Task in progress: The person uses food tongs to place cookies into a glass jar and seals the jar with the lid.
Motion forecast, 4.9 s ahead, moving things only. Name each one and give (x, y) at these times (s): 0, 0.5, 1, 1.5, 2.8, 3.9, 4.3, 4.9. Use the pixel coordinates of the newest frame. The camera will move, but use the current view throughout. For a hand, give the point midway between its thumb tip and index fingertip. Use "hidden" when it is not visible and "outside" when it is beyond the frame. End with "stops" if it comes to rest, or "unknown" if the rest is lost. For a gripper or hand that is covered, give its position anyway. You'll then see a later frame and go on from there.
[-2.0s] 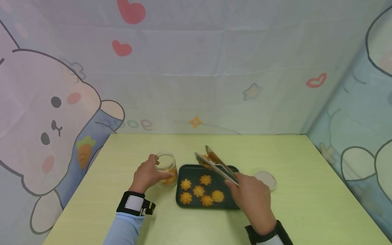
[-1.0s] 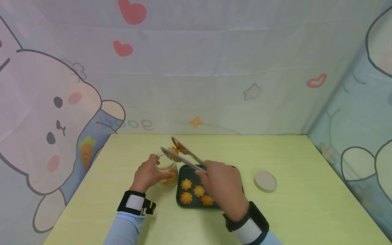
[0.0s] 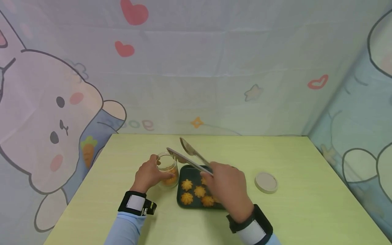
metal food tongs: (194, 159) (213, 164) (221, 179) (220, 183) (221, 183) stops
golden star-shaped cookie: (204, 181) (204, 181) (204, 181) (209, 179) (210, 175) stops
right hand: (212, 173) (227, 176) (233, 189) (233, 194) (233, 193) (234, 192) stops

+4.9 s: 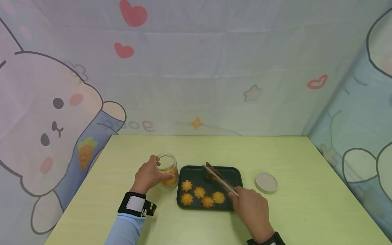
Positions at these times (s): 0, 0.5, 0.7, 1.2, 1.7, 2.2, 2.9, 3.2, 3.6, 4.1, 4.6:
metal food tongs: (222, 181) (223, 176) (223, 172) (217, 165) (205, 158) (189, 157) (185, 160) (192, 161) (204, 165) (220, 172) (235, 179)
golden star-shaped cookie: (210, 174) (211, 169) (211, 165) (204, 158) (192, 151) (176, 151) hidden hidden hidden hidden hidden
right hand: (234, 189) (235, 185) (235, 182) (228, 176) (220, 171) (207, 169) (204, 174) (209, 175) (218, 178) (231, 181) (245, 186)

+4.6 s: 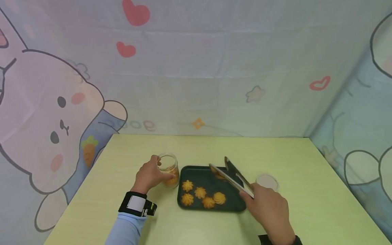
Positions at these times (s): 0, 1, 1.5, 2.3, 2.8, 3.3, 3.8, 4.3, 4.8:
metal food tongs: (236, 180) (240, 188) (236, 192) (233, 187) (234, 186) (234, 183) (231, 177) (226, 173) (218, 169)
golden swirl cookie: (219, 198) (223, 186) (224, 185) (222, 178) (222, 175) (223, 173) (220, 167) (214, 162) (206, 157)
right hand: (246, 186) (251, 199) (247, 201) (244, 195) (244, 196) (244, 194) (242, 190) (237, 184) (229, 181)

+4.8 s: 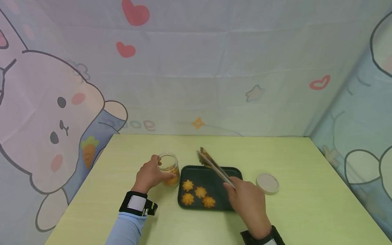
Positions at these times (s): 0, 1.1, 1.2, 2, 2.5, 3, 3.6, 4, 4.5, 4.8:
metal food tongs: (218, 169) (184, 160) (182, 161) (194, 159) (209, 170) (213, 182) (214, 192) (218, 191) (222, 186) (222, 186)
golden swirl cookie: (206, 157) (173, 153) (170, 153) (165, 167) stops
golden star-shaped cookie: (200, 193) (200, 193) (200, 193) (200, 193) (200, 193) (200, 193) (200, 191) (205, 187) (210, 181) (210, 180)
right hand: (229, 181) (203, 172) (200, 172) (209, 171) (221, 177) (226, 188) (227, 196) (230, 195) stops

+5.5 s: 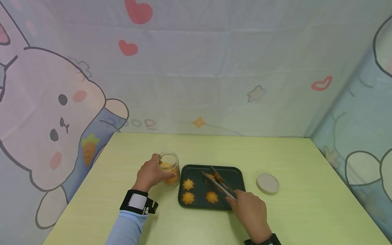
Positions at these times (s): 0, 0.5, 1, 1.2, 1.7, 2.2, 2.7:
metal food tongs: (222, 184) (221, 183) (221, 182) (221, 181) (221, 178) (222, 176) (219, 172)
golden star-shaped cookie: (211, 177) (210, 175) (210, 174) (210, 174) (210, 171) (210, 169) (207, 164)
right hand: (233, 194) (233, 194) (234, 193) (234, 192) (233, 189) (234, 188) (231, 184)

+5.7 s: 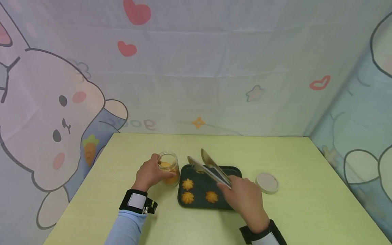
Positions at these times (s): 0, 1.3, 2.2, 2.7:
metal food tongs: (214, 171) (204, 183) (204, 181) (209, 180)
golden star-shaped cookie: (188, 184) (192, 181) (194, 175) (199, 174)
right hand: (225, 180) (219, 193) (217, 191) (222, 190)

